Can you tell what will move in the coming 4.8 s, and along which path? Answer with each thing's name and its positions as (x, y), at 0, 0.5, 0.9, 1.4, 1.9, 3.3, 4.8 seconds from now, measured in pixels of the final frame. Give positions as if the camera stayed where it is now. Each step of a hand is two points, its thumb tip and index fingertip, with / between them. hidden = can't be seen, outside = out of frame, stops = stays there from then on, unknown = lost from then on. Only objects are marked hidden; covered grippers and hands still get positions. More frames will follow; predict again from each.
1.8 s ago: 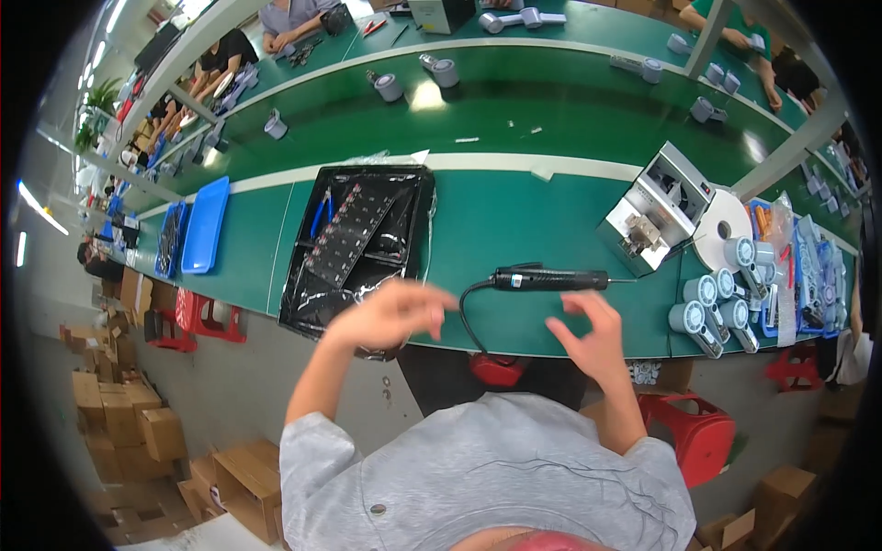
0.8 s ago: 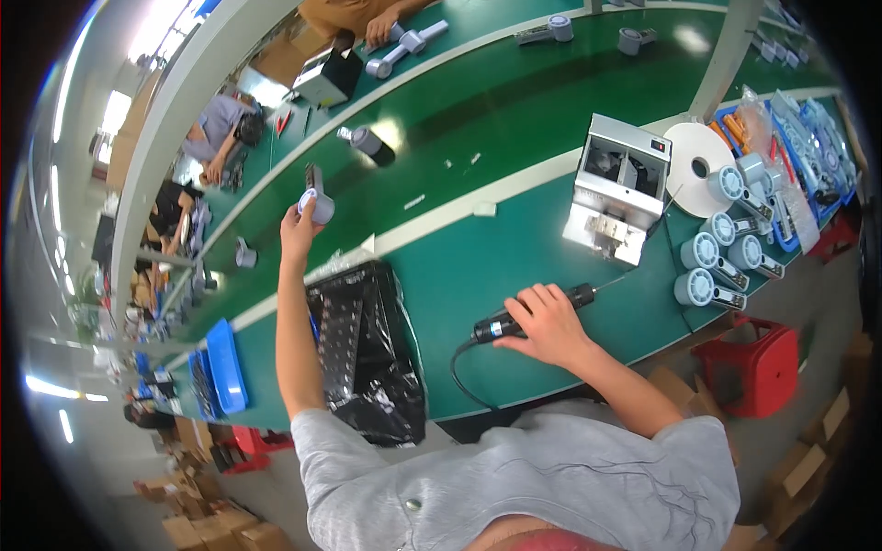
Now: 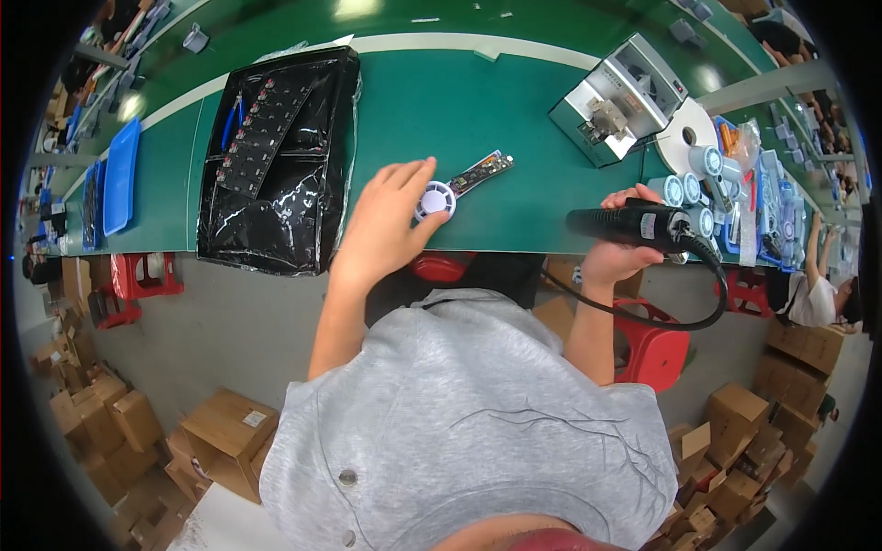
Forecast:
black corded electric screwdriver: (631, 226) (611, 230) (613, 221) (569, 177) (528, 192) (516, 183) (508, 178)
left hand: (442, 212)/(434, 162) (470, 193)/(453, 181) (464, 194)/(447, 188) (457, 206)/(470, 182) (460, 196)/(433, 152) (452, 196)/(458, 177) (457, 219)/(463, 191)
right hand: (660, 263)/(636, 181) (621, 272)/(599, 182) (632, 251)/(607, 175) (552, 216)/(561, 152) (509, 214)/(522, 187) (504, 212)/(518, 186) (509, 203)/(512, 174)

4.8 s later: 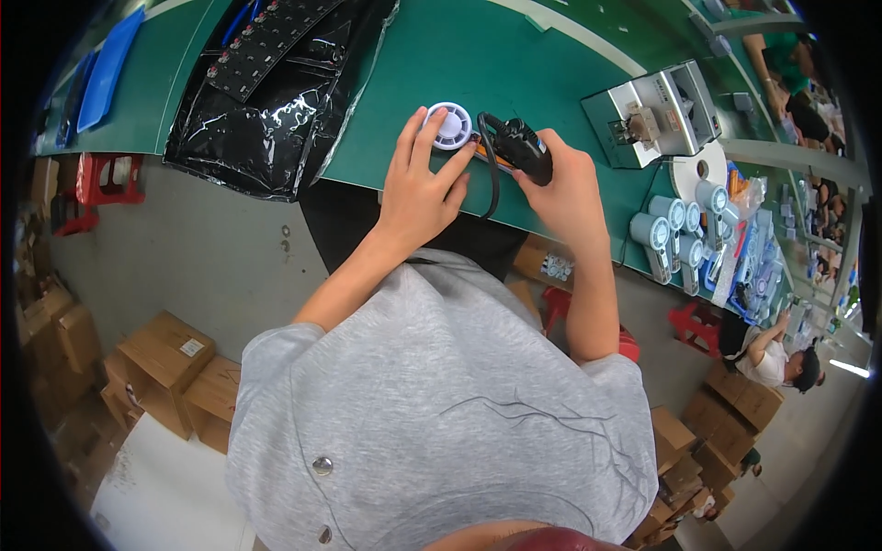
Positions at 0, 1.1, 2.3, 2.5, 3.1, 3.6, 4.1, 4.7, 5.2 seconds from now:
black corded electric screwdriver: (524, 149) (519, 151) (706, 179) (741, 157) (686, 143) (654, 150) (646, 143) (701, 148) (707, 117)
lavender handheld fan with open handle: (466, 136) (461, 135) (471, 143) (472, 143) (471, 143) (471, 144) (469, 143) (467, 142) (479, 150)
left hand: (460, 176)/(476, 148) (472, 175)/(464, 131) (486, 158)/(479, 138) (482, 154)/(477, 139) (491, 165)/(478, 139) (491, 166)/(477, 138) unknown
right hand: (519, 175)/(531, 147) (513, 168)/(520, 136) (745, 159)/(728, 135) (780, 136)/(765, 127) (710, 105)/(689, 102) (670, 110)/(655, 107) (643, 98)/(640, 103) (728, 115)/(720, 103) (730, 72)/(725, 79)

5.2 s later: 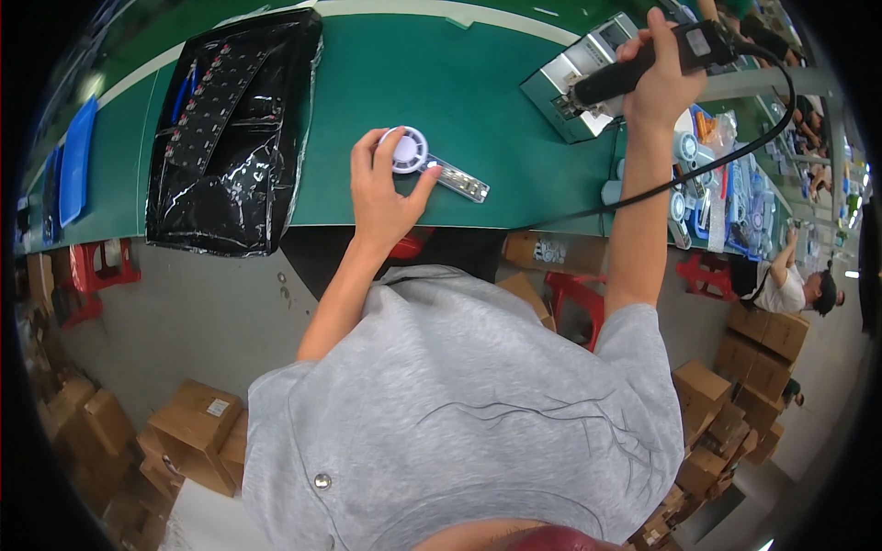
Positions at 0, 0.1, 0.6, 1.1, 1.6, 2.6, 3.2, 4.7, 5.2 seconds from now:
black corded electric screwdriver: (645, 66) (625, 74) (506, 76) (507, 74) (492, 80) (652, 64) (660, 59) (584, 167) (452, 280)
right hand: (655, 13)/(653, 22) (622, 20)/(620, 25) (460, 35)/(468, 30) (466, 36)/(475, 30) (423, 85)/(448, 65) (641, 18)/(647, 22) (651, 15)/(653, 27) (535, 149)/(560, 138) (455, 312)/(469, 280)

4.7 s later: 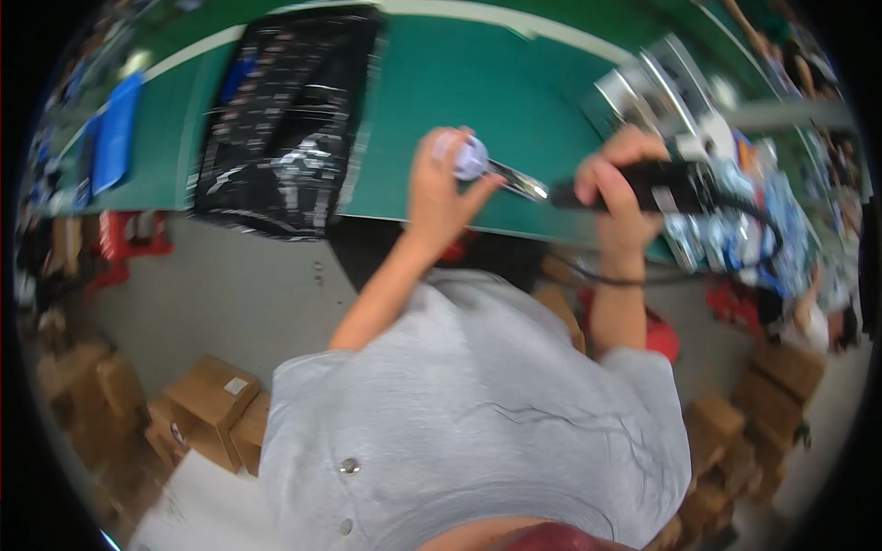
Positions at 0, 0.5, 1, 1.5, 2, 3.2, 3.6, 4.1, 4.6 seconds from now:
black corded electric screwdriver: (637, 189) (497, 286) (475, 265) (481, 256) (546, 313) (623, 139) (736, 107) (641, 130) (560, 129)
lavender handheld fan with open handle: (487, 167) (481, 170) (432, 111) (426, 133) (478, 166) (496, 165) (496, 166) (496, 165) hidden
left hand: (496, 177)/(469, 136) (484, 182)/(455, 137) (446, 113)/(419, 79) (430, 134)/(406, 101) (481, 174)/(455, 129) (496, 180)/(477, 135) stops
right hand: (593, 167)/(617, 158) (496, 317)/(512, 287) (466, 261)/(470, 256) (473, 256)/(484, 246) (521, 328)/(539, 309) (664, 90)/(628, 82) (749, 57)/(744, 66) (656, 75)/(650, 74) (531, 76)/(561, 65)

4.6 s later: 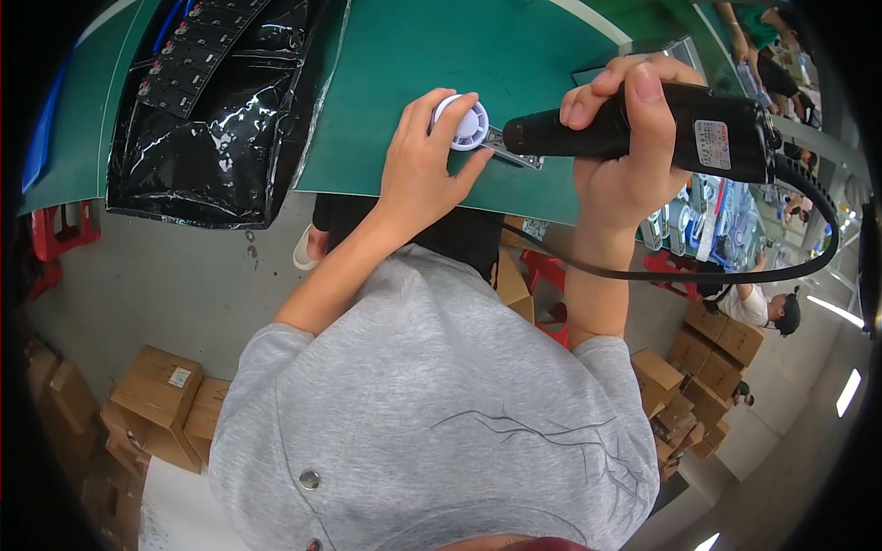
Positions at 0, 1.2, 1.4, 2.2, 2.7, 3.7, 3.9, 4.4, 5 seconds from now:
black corded electric screwdriver: (637, 131) (623, 135) (612, 147) (625, 186) (584, 177) (549, 172) (549, 176) (550, 175) (560, 187)
lavender handheld fan with open handle: hidden (485, 138) (489, 134) (503, 135) (485, 134) outside outside outside outside
right hand: (630, 65)/(643, 57) (577, 85)/(609, 79) (583, 108)/(610, 95) (594, 176)/(612, 181) (561, 174)/(582, 171) (543, 183)/(563, 175) (541, 185)/(561, 176) (543, 183)/(562, 173) (548, 187)/(572, 181)

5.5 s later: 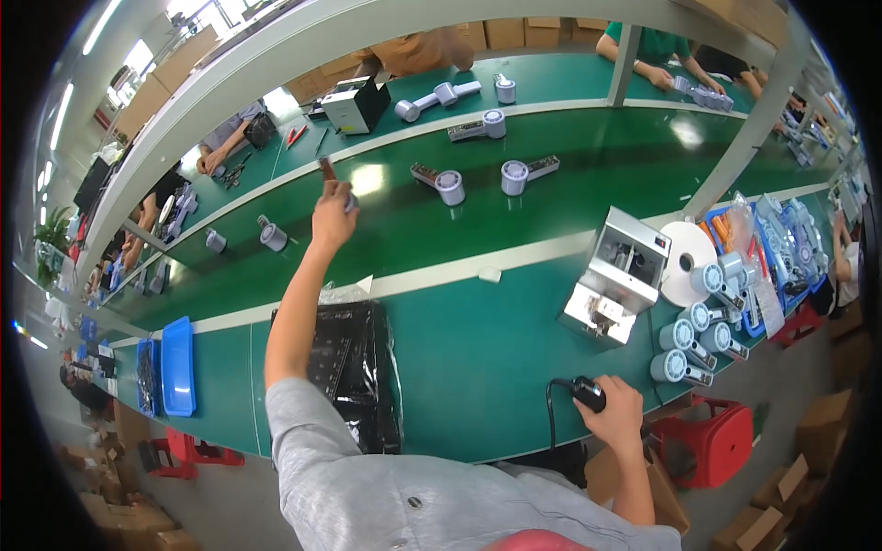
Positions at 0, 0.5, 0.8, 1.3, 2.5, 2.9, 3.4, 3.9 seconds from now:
lavender handheld fan with open handle: (338, 189) (497, 411) (504, 414) (505, 407) (504, 390) (507, 394) stops
left hand: (355, 211)/(349, 187) (461, 415)/(478, 413) (482, 415)/(486, 397) (494, 396)/(489, 381) (497, 387)/(490, 385) (502, 382)/(488, 380) (494, 388)/(487, 377) (494, 390)/(491, 376)

